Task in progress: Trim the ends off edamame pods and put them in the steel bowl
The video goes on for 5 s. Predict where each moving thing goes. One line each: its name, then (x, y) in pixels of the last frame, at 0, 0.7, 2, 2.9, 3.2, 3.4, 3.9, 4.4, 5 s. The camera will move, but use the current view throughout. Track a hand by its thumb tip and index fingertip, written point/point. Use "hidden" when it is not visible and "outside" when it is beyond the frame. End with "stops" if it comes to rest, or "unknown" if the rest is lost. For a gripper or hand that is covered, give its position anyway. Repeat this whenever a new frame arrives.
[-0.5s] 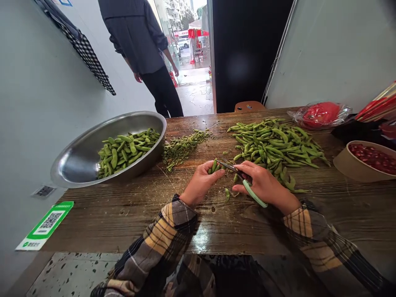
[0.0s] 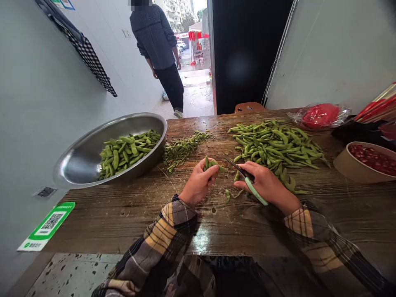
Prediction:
scissors with mint-green handles: (246, 177) (245, 178) (252, 164) (245, 177) (245, 174) (244, 174) (245, 174) (246, 173) (248, 171)
small bunch of edamame pods: (209, 164) (211, 167) (220, 165) (215, 169) (206, 163) (205, 164) (211, 167) (207, 166) (221, 187)
green edamame pod: (237, 176) (237, 176) (237, 161) (225, 163) (220, 163) (216, 162) (223, 165) (218, 161) hidden
left hand: (221, 167)/(216, 167) (223, 170)/(220, 167) (234, 169)/(230, 170) (231, 171)/(227, 172) (220, 163)/(216, 162) (218, 162)/(215, 162) (225, 166)/(221, 165) (217, 162)/(213, 162) (225, 196)/(228, 194)
right hand: (235, 184)/(235, 169) (235, 185)/(234, 172) (242, 169)/(243, 160) (235, 185)/(233, 173) (236, 183)/(235, 167) (235, 184)/(234, 168) (235, 183)/(234, 168) (237, 180)/(237, 168) (239, 175)/(239, 164)

